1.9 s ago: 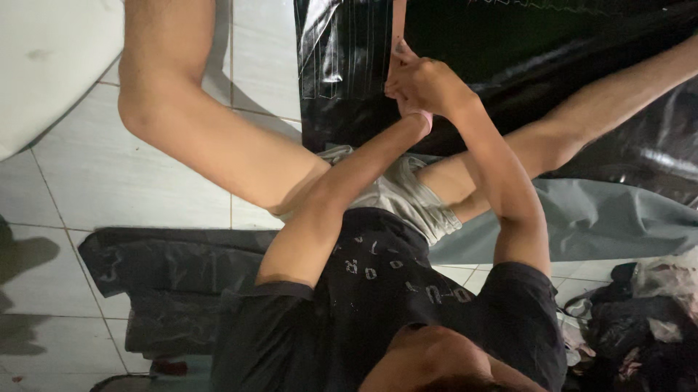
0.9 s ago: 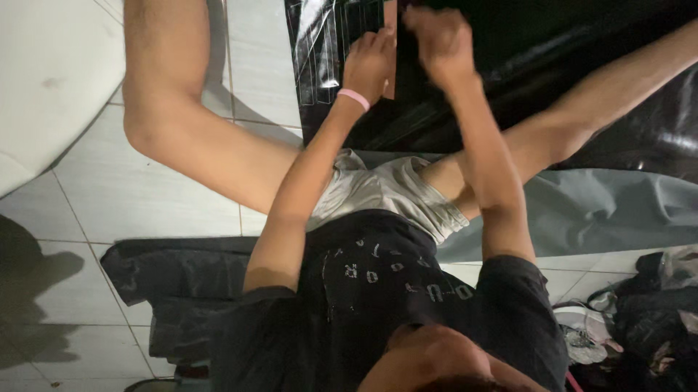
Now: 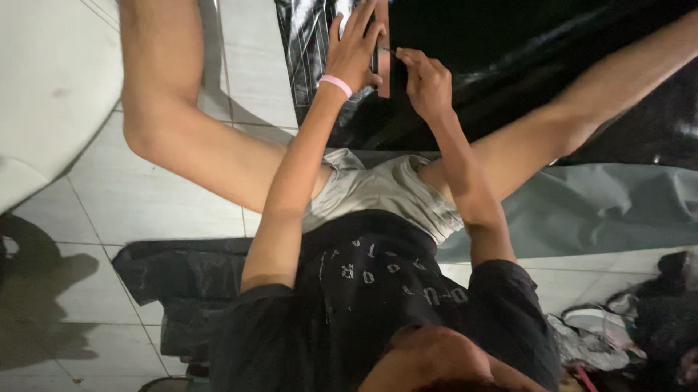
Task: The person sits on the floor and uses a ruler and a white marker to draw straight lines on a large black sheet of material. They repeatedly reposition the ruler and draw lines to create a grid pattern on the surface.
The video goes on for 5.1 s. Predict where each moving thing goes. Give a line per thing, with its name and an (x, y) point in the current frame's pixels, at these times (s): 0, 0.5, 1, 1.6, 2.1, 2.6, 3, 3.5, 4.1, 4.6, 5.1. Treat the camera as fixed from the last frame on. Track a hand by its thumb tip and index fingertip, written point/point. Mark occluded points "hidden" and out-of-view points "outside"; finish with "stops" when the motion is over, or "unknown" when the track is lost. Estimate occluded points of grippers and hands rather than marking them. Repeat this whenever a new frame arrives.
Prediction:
pink ruler strip: (383, 46) (392, 33) (385, 58) (383, 48) (382, 48) (381, 46) (382, 46) (395, 42) (395, 63) (399, 50) (398, 47)
thin white marker: (392, 51) (454, 67) hidden hidden hidden hidden hidden hidden (398, 12) (414, 20) (409, 98)
left hand: (379, 80)/(380, 33) (386, 62)/(385, 61) (374, 81)/(370, 50) (381, 85)/(380, 45) (379, 83)/(380, 42) (378, 81)/(379, 40) (378, 85)/(379, 44) (407, 79)/(421, 61) (397, 93)/(403, 72) (391, 86)/(399, 43) (393, 85)/(395, 30)
right hand: (411, 61)/(403, 56) (468, 63)/(458, 64) (388, 103)/(394, 59) (382, 99)/(390, 52) (384, 99)/(391, 51) (383, 99)/(389, 51) (385, 96)/(393, 50) (392, 90)/(389, 85) (422, 18)/(402, 12) (431, 48)/(419, 31) (431, 111)/(417, 102)

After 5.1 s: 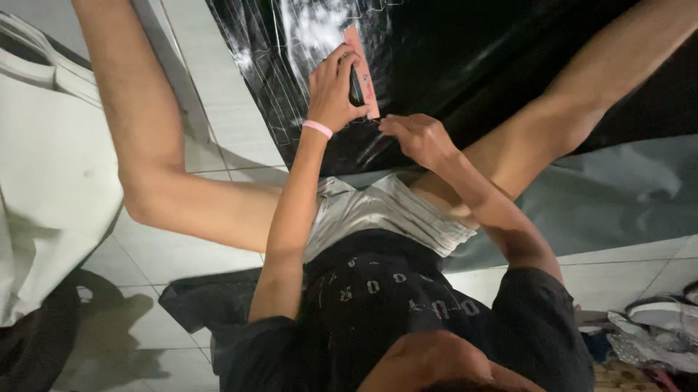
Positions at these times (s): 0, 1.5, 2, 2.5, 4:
pink ruler strip: (363, 72) (385, 105) (358, 89) (354, 80) (374, 57)
left hand: (367, 107)/(356, 57) (385, 165)/(385, 139) (356, 116)/(344, 75) (358, 111)/(346, 69) (384, 110)/(393, 79)
right hand: (403, 130)/(386, 125) (406, 102)/(410, 93) (369, 120)/(364, 82) (368, 124)/(360, 79) (365, 112)/(354, 100)

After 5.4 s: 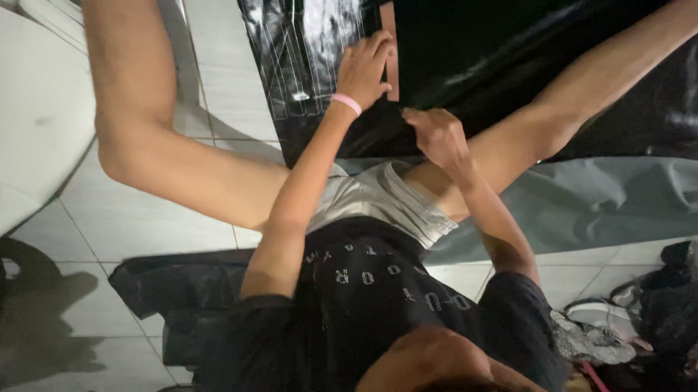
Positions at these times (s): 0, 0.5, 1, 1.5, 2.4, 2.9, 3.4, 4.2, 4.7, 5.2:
pink ruler strip: (390, 51) (388, 52) (375, 59) (373, 57) (367, 63) (364, 64) (365, 58) (384, 54) stops
thin white marker: (402, 110) (403, 100) (384, 60) (425, 48) hidden hidden hidden (404, 57) (411, 63) (403, 47)
left hand: (390, 86)/(391, 49) (386, 88)/(384, 54) (374, 98)/(371, 67) (368, 40)/(347, 28) (368, 93)/(361, 53) (369, 94)/(361, 51) (370, 95)/(361, 43) (380, 87)/(389, 57) (379, 99)/(383, 62) (395, 88)/(397, 66)
right hand: (417, 118)/(407, 107) (422, 113)/(412, 104) (407, 62)/(394, 57) (452, 54)/(442, 55) (374, 104)/(376, 64) (374, 104)/(372, 64) (369, 101)/(373, 58) (404, 49)/(401, 39) (421, 62)/(416, 48) (454, 33)/(450, 32)

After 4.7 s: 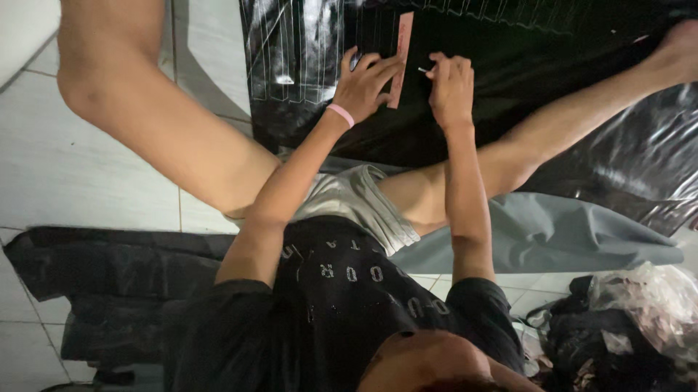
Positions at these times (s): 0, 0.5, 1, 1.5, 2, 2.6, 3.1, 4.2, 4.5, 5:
thin white marker: (424, 71) (422, 54) (420, 35) (417, 12) (409, 60) (401, 109) (407, 67) (443, 115) (445, 119) (438, 122)
left hand: (388, 99)/(400, 63) (401, 92)/(407, 71) (404, 83)/(411, 68) (389, 95)/(411, 74) (395, 80)/(404, 54) (386, 90)/(396, 36) (384, 86)/(389, 40) (223, 147)/(212, 142) (226, 166)/(215, 158) (269, 185)/(258, 171)
right hand: (434, 72)/(433, 57) (473, 51)/(469, 49) (401, 99)/(389, 96) (444, 22)/(421, 16) unknown

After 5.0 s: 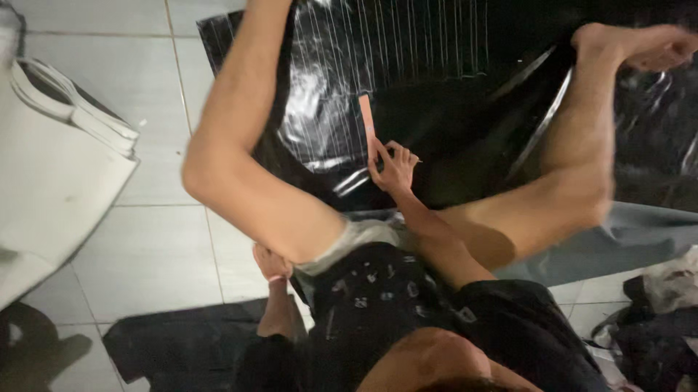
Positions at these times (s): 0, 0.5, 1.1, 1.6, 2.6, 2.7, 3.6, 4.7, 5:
pink ruler strip: (369, 127) (357, 116) (354, 119) (349, 115) (348, 114) (350, 115) (363, 110) (355, 114) (356, 114)
thin white marker: (418, 161) (408, 156) (416, 137) (414, 130) (410, 130) (413, 130) hidden (356, 157) (368, 153)
large glossy black sheet: (469, 120) (450, 119) (442, 117) stops
left hand: (281, 239)/(271, 229) (252, 230)/(244, 222) (315, 130)/(307, 116) (344, 143)/(338, 103) (349, 142)/(341, 103) (350, 144)/(344, 106) (367, 133)/(378, 116) (355, 139)/(351, 97) (357, 141)/(353, 104)
right hand: (372, 158)/(376, 140) (366, 145)/(377, 123) (362, 153)/(368, 120) (357, 152)/(357, 120) (353, 150)/(357, 118) (356, 151)/(360, 118) (357, 142)/(355, 138) (372, 164)/(363, 162) (380, 152)/(371, 152)

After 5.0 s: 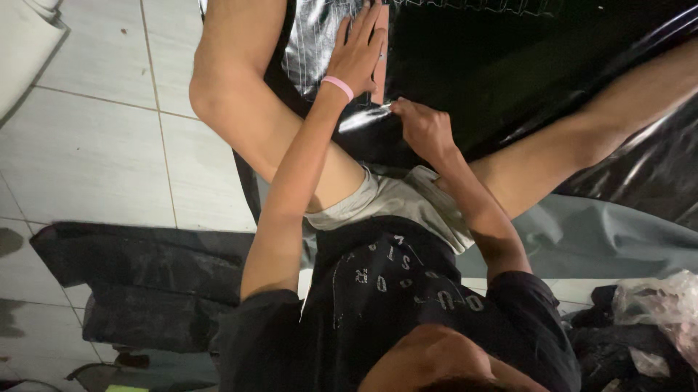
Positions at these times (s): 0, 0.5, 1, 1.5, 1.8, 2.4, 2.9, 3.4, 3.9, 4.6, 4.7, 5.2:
pink ruler strip: (381, 53) (378, 68) (397, 70) (382, 55) (382, 54) (386, 51) (392, 51) (388, 53) (389, 49) (385, 53) (386, 57) (410, 67)
thin white marker: (389, 105) (399, 64) (462, 102) (452, 88) (451, 89) hidden hidden (402, 7) (391, 103) (395, 62) (394, 67) (437, 86)
left hand: (375, 87)/(381, 39) (376, 66)/(377, 36) (397, 107)/(389, 96) (375, 89)/(376, 44) (375, 90)/(379, 45) (396, 88)/(396, 72) (390, 95)/(399, 79) (387, 71)/(393, 51) (382, 85)/(389, 29) (380, 71)/(381, 35) (380, 71)/(383, 32) (405, 123)/(402, 111)
right hand: (404, 106)/(394, 104) (419, 75)/(412, 72) (405, 109)/(414, 77) (377, 101)/(391, 60) (377, 100)/(390, 60) (411, 59)/(406, 45) (394, 83)/(391, 83) (416, 6)/(411, 10) (406, 118)/(395, 112) (410, 76)/(401, 69) (410, 76)/(403, 71) (434, 89)/(442, 78)

